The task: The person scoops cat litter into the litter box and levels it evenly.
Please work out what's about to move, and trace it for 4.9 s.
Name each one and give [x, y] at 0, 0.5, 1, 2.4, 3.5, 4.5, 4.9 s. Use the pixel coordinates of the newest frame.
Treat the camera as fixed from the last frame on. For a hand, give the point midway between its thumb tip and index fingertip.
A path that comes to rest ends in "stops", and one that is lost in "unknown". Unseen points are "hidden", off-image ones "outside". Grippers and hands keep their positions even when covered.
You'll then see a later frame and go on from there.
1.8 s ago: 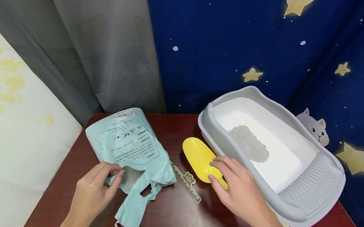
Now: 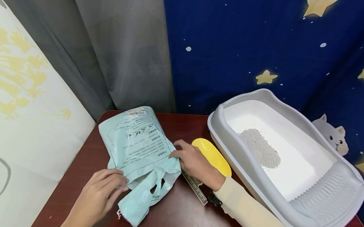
light blue cat litter bag: [139, 154] [136, 150] [135, 147] [135, 143] [133, 141] [132, 141] [133, 138]
left hand: [121, 188] [115, 184] [114, 178] [110, 174] [110, 171] [110, 170] [135, 168]
right hand: [170, 156] [169, 156] [167, 153] [169, 151] [158, 154] stops

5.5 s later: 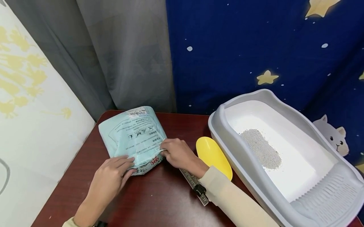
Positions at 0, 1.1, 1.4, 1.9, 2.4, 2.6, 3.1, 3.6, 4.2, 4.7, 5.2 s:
long bag sealing clip: [194, 185] [194, 185] [194, 185] [189, 179] [188, 181] [187, 186] [170, 181] [153, 168] [150, 162] stops
right hand: [158, 153] [157, 153] [170, 152] [189, 181] [191, 183] [189, 187] [172, 180] [156, 167] [154, 158] [149, 158] [147, 160]

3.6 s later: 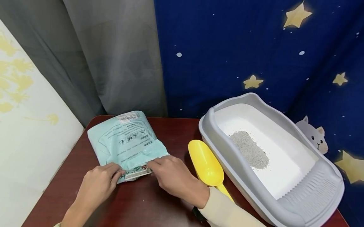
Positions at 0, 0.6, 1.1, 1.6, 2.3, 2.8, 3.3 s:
long bag sealing clip: [144, 172] [142, 165] [139, 166] [139, 167] [140, 166] [140, 166] hidden
right hand: [148, 171] [146, 163] [140, 162] [138, 165] [137, 162] [138, 161] unknown

